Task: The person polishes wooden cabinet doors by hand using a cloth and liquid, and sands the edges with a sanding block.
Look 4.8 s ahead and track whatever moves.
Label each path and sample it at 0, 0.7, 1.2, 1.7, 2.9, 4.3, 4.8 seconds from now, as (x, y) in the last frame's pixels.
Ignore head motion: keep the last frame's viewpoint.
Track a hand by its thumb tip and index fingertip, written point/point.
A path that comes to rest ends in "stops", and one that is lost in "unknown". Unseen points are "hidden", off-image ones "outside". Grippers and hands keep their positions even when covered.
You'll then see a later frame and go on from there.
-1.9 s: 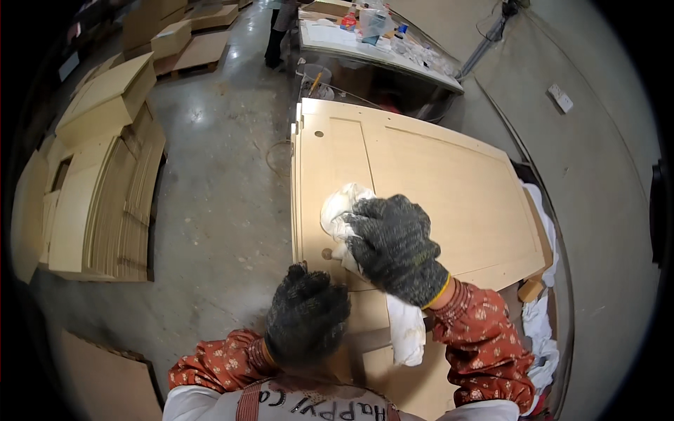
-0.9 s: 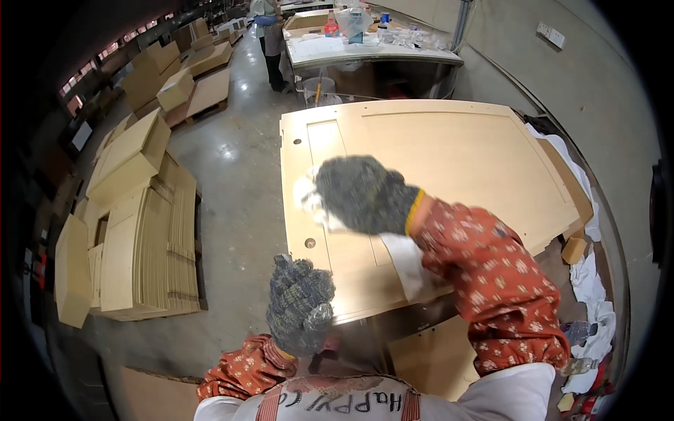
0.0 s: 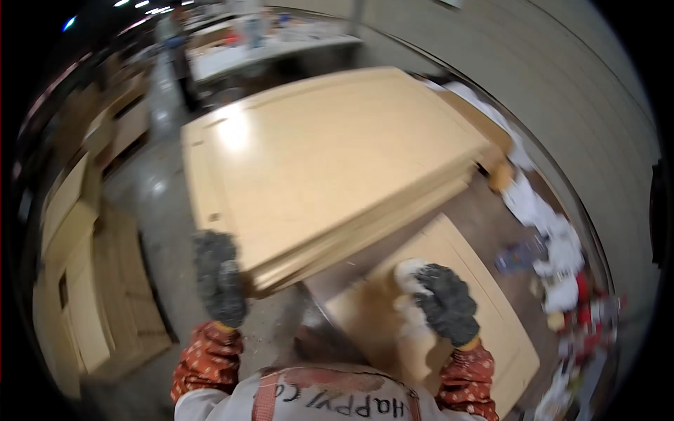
white polishing cloth: (413, 289) (428, 324) (428, 324) (428, 324) (428, 324) (427, 312) (338, 229)
small clear bottle of yellowish liquid: (541, 287) (541, 287) (561, 243) (276, 141) (247, 145) (535, 298) (535, 298)
left hand: (224, 267)/(227, 242) (210, 256)/(206, 233) (233, 259)/(226, 238) (251, 261)/(241, 241) (247, 265)/(241, 245) (229, 265)/(222, 241) (252, 268)/(248, 250)
right hand: (417, 300)/(421, 274) (533, 280)/(541, 267) (530, 235)/(550, 220) (303, 161)/(294, 111) (274, 162)/(265, 123) (437, 306)/(459, 287) (401, 221)/(404, 193)

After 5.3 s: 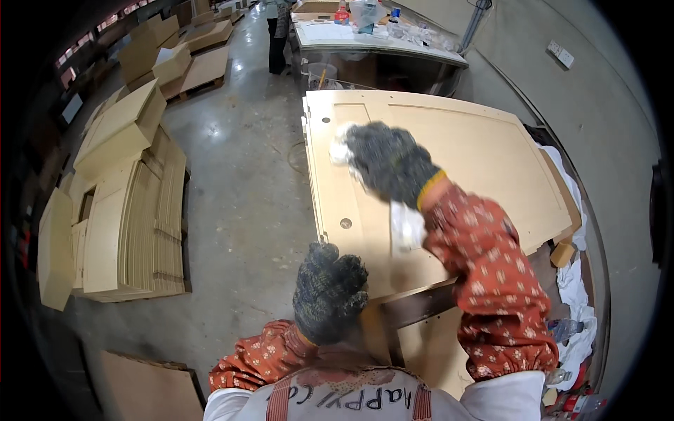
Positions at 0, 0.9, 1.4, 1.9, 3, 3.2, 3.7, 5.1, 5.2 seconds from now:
white polishing cloth: (348, 149) (342, 173) (337, 131) (357, 237) (403, 288) (413, 326) (444, 360) (478, 366) (483, 374)
left hand: (358, 290)/(359, 272) (346, 288)/(348, 267) (343, 293)/(344, 271) (348, 286)/(349, 268) (372, 328)/(375, 305) (425, 359)/(424, 317) (456, 340)/(473, 307) (491, 319)/(507, 298) (496, 331)/(512, 308)
right hand: (359, 174)/(349, 150) (356, 189)/(349, 169) (338, 149)/(335, 133) (379, 256)/(360, 231) (420, 313)/(423, 274) (410, 348)/(438, 319) outside outside outside

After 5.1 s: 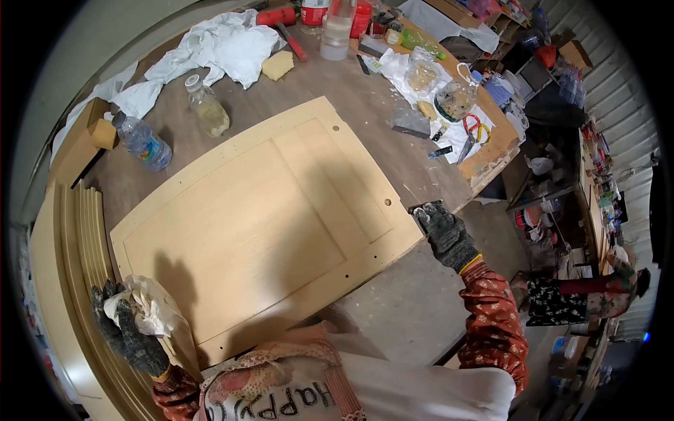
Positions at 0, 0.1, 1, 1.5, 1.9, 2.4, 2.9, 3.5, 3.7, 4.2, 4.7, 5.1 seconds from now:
white polishing cloth: (153, 310) (154, 308) (215, 338) (218, 401) outside outside stops
small black scraper blade: (424, 206) (421, 204) (189, 289) outside hidden hidden outside outside stops
left hand: (119, 307)/(104, 288) (120, 307)/(104, 285) (233, 307)/(216, 278) (188, 381)/(184, 372) outside outside stops
right hand: (431, 233)/(416, 207) (428, 229)/(416, 207) (261, 235)/(249, 233) (162, 362)/(149, 373) outside (120, 417)/(117, 413) (120, 414)/(117, 408) stops

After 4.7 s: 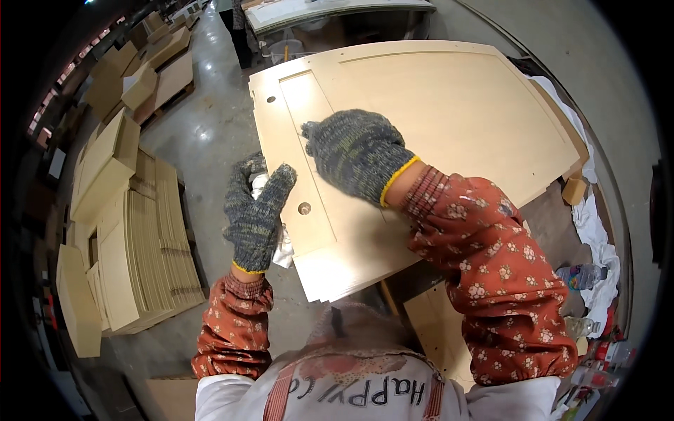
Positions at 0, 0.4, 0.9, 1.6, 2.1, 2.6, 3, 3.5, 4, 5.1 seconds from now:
white polishing cloth: (272, 216) (272, 216) (276, 222) (277, 226) (276, 207) (274, 225) (275, 218) (279, 216) (285, 213) (279, 203)
small black scraper blade: (304, 132) (306, 134) (309, 133) (308, 125) (319, 135) (311, 142) (314, 137) (319, 135) (315, 136) (310, 130)
left hand: (287, 172)/(271, 160) (288, 175)/(271, 163) (289, 174)/(273, 164) (288, 174)/(274, 165) (288, 146)/(262, 127) (288, 147)/(275, 126) (289, 140)/(275, 122) (288, 137)/(274, 119) (293, 137)/(277, 117) (288, 132)/(273, 115)
right hand: (321, 149)/(322, 147) (323, 154)/(324, 145) (326, 152)/(329, 144) (311, 142)/(316, 135) (329, 144)/(326, 132) (330, 147)/(319, 136) (334, 145)/(326, 135) (330, 138)/(319, 130) (335, 142)/(319, 133) (320, 140)/(319, 129)

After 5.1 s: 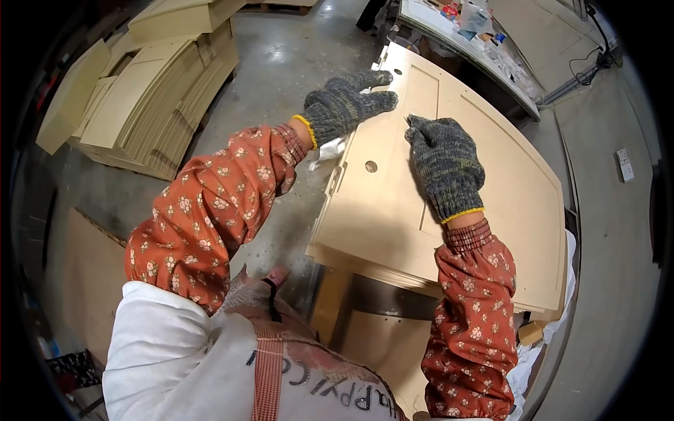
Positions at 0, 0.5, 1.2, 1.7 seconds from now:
white polishing cloth: (330, 151) (330, 153) (328, 146) (407, 93)
small black scraper blade: (409, 120) (408, 115) (462, 245) (463, 279)
left hand: (390, 106)/(387, 83) (393, 105)/(388, 83) (388, 101)/(385, 85) (398, 118)/(407, 102)
right hand: (411, 134)/(414, 125) (416, 123)/(420, 122) (457, 262)/(471, 244) (458, 295)/(470, 280)

